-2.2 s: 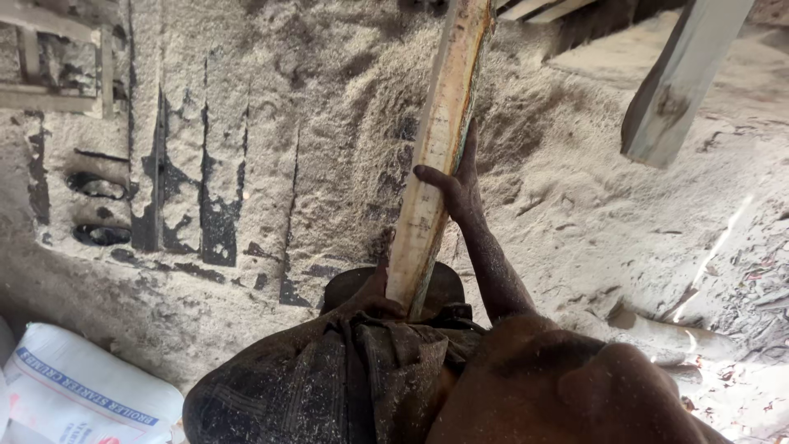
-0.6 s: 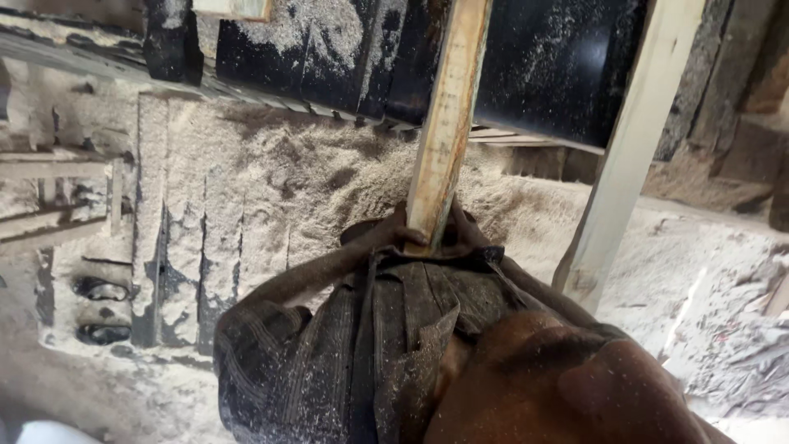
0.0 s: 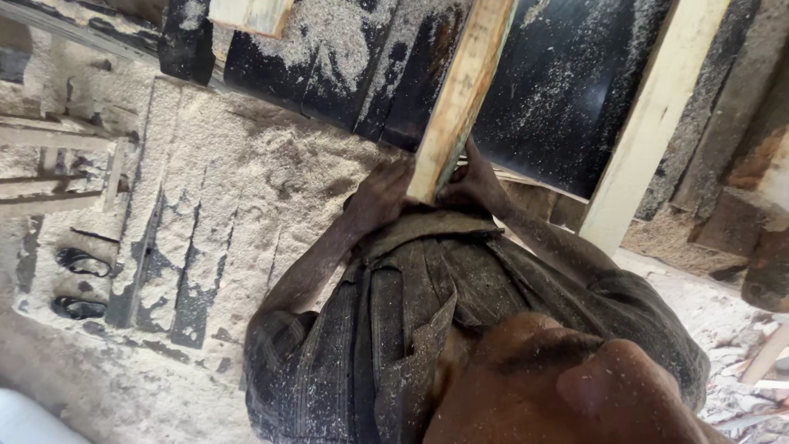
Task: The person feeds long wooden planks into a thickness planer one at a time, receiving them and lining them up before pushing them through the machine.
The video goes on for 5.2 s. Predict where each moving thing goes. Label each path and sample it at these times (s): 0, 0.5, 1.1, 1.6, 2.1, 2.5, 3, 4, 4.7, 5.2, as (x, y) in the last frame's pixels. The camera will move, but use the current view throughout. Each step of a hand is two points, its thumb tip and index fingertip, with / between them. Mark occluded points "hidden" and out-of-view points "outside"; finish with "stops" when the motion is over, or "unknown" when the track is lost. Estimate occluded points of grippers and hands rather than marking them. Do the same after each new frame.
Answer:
pale plank with greenish bark edge: (464, 92) (472, 34) hidden hidden hidden hidden hidden (600, 229) stops
narrow whitish plank with rough edge: (653, 123) (653, 123) (488, 183) (386, 334) (363, 402) outside (370, 417) (371, 365) (412, 256) (431, 184)
left hand: (408, 193)/(413, 164) (454, 67)/(454, 45) (479, 228)/(472, 203) (376, 378)/(368, 336) outside/(358, 415) outside outside/(370, 433) (367, 398)/(371, 348) (414, 323)/(391, 247) (436, 214)/(417, 129)
right hand: (440, 194)/(462, 122) (557, 151)/(618, 133) (470, 178)/(499, 165) (383, 281)/(420, 246) (360, 364)/(398, 314) (362, 382)/(401, 327) (358, 381)/(399, 320) (366, 290)/(416, 251) (400, 270)/(429, 233) (427, 158)/(476, 130)

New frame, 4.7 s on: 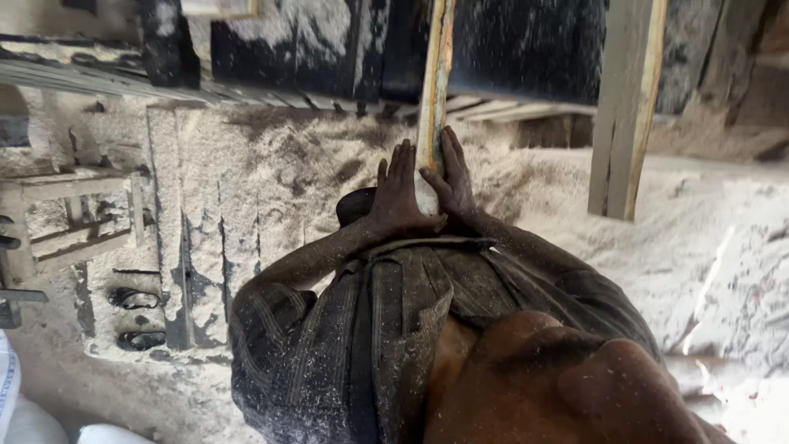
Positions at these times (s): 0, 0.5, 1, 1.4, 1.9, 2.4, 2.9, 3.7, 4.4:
pale plank with greenish bark edge: (626, 105) (626, 105) (597, 66) (460, 92) (418, 244) (409, 257) (425, 265) (423, 211) (427, 131)
narrow whitish plank with rough edge: (434, 99) (437, 39) hidden hidden hidden hidden hidden hidden hidden
left hand: (448, 224)/(412, 149) (451, 114)/(417, 26) (456, 27)/outside (450, 126)/(431, 111) (416, 357)/(403, 308) (413, 378)/(399, 323) (435, 411)/(418, 340) (438, 355)/(417, 286) (431, 263)/(406, 198)
right hand: (424, 174)/(447, 136) (432, 48)/(477, 14) (606, 63)/(639, 55) (444, 101)/(468, 83) (404, 293)/(434, 249) (393, 301)/(426, 246) (410, 328)/(444, 266) (403, 270)/(445, 215) (409, 186)/(447, 152)

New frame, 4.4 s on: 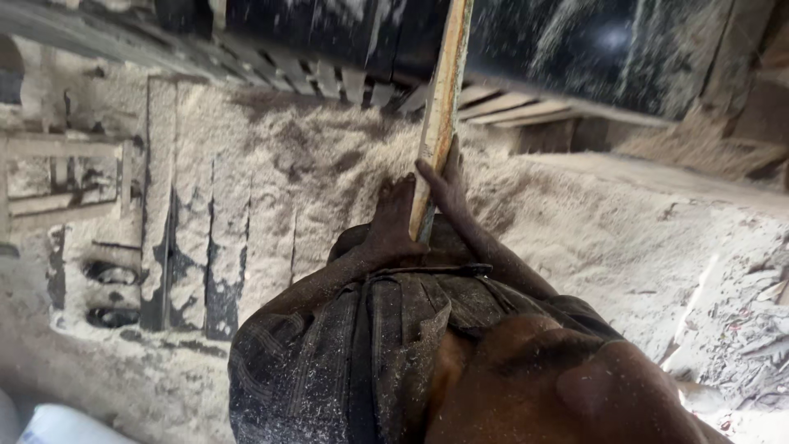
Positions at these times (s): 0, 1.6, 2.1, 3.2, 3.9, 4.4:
pale plank with greenish bark edge: (443, 111) outside hidden hidden hidden hidden
cream plank with dark speckles: hidden hidden (574, 146) (398, 248) (386, 234) (386, 217)
left hand: (432, 247)/(414, 178) outside (537, 202)/(540, 129) (373, 346)/(377, 310) (368, 343)/(372, 295) (372, 299)/(369, 263)

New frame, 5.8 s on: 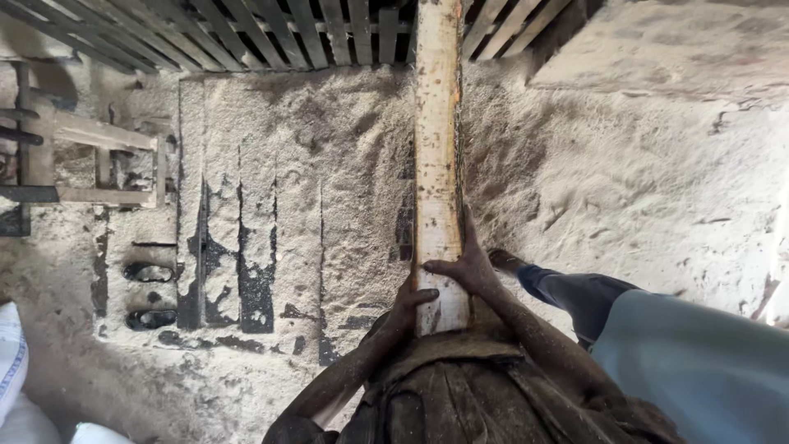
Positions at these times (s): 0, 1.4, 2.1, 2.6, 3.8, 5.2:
cream plank with dark speckles: (439, 166) (457, 191) (457, 112) (460, 55) outside hidden
left hand: (433, 295)/(434, 269) (439, 374)/(441, 333) (437, 285)/(426, 238) (449, 221)/(408, 166) (440, 53)/outside (425, 399)/(430, 362)
right hand: (426, 269)/(467, 207) (433, 367)/(480, 299) (433, 255)/(485, 202) (448, 181)/(492, 136) unknown

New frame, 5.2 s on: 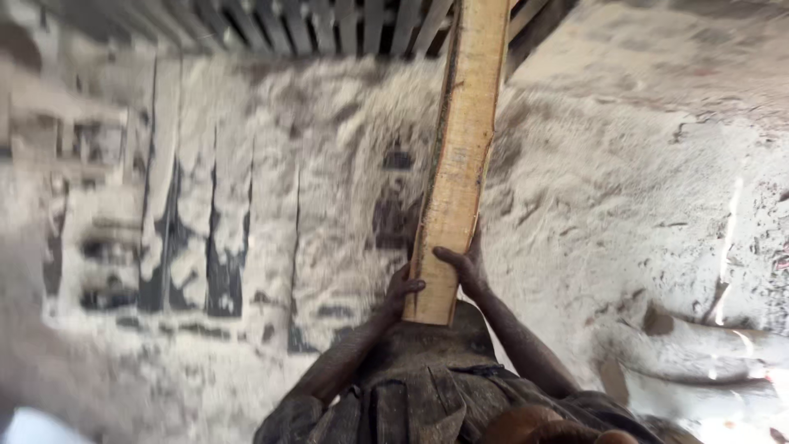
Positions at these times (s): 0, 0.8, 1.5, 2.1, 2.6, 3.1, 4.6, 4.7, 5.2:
cream plank with dark speckles: hidden hidden outside outside outside outside (430, 157) (423, 164) (443, 166)
wide yellow-orange plank: (461, 154) (437, 189) (434, 125) (436, 58) outside outside hidden hidden hidden
left hand: (424, 280)/(427, 258) (409, 325)/(418, 295) (414, 302)/(410, 253) (408, 252)/(400, 196) (411, 174)/(400, 115) (423, 62)/outside (423, 315)/(424, 288) (425, 325)/(425, 296) (439, 341)/(439, 311)
right hand: (438, 245)/(470, 209) (420, 289)/(452, 244) (428, 247)/(453, 205) (448, 241)/(443, 241) (449, 164)/(442, 154) (462, 48)/(457, 44) (404, 265)/(445, 213) (402, 277)/(439, 222) (417, 287)/(460, 227)

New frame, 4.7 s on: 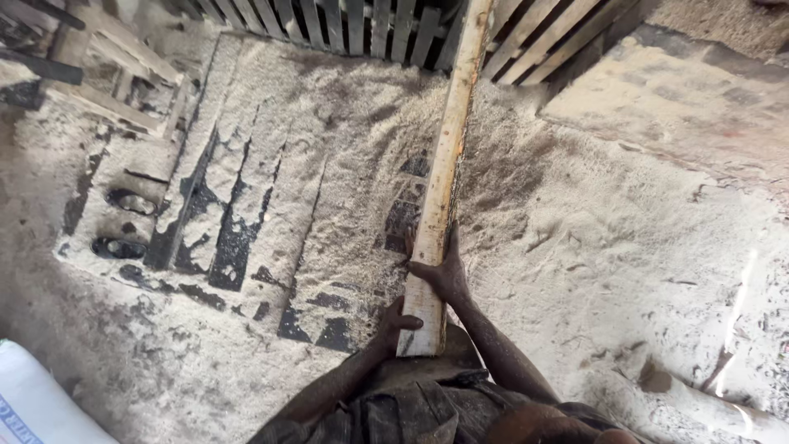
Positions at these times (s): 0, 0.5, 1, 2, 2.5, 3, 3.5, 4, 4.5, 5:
cream plank with dark speckles: (446, 173) (466, 182) (481, 173) (522, 19) outside outside hidden hidden hidden (679, 92)
wide yellow-orange plank: hidden hidden (714, 34) outside outside outside (525, 114) (469, 204) (459, 216) (479, 219)
left hand: (419, 321)/(423, 295) (434, 337)/(438, 309) (434, 356)/(439, 311) (493, 210)/(472, 131) (511, 109)/(492, 30) (552, 12)/outside (458, 247)/(460, 230) (419, 350)/(427, 319) (415, 359)/(412, 323) (425, 375)/(425, 325)
right hand: (410, 263)/(461, 217) (427, 272)/(483, 224) (427, 292)/(486, 242) (643, 47)/(736, 18) (625, 63)/(717, 37) (582, 29)/outside (493, 166)/(529, 150) (438, 256)/(482, 217) (431, 271)/(471, 228) (445, 284)/(491, 241)

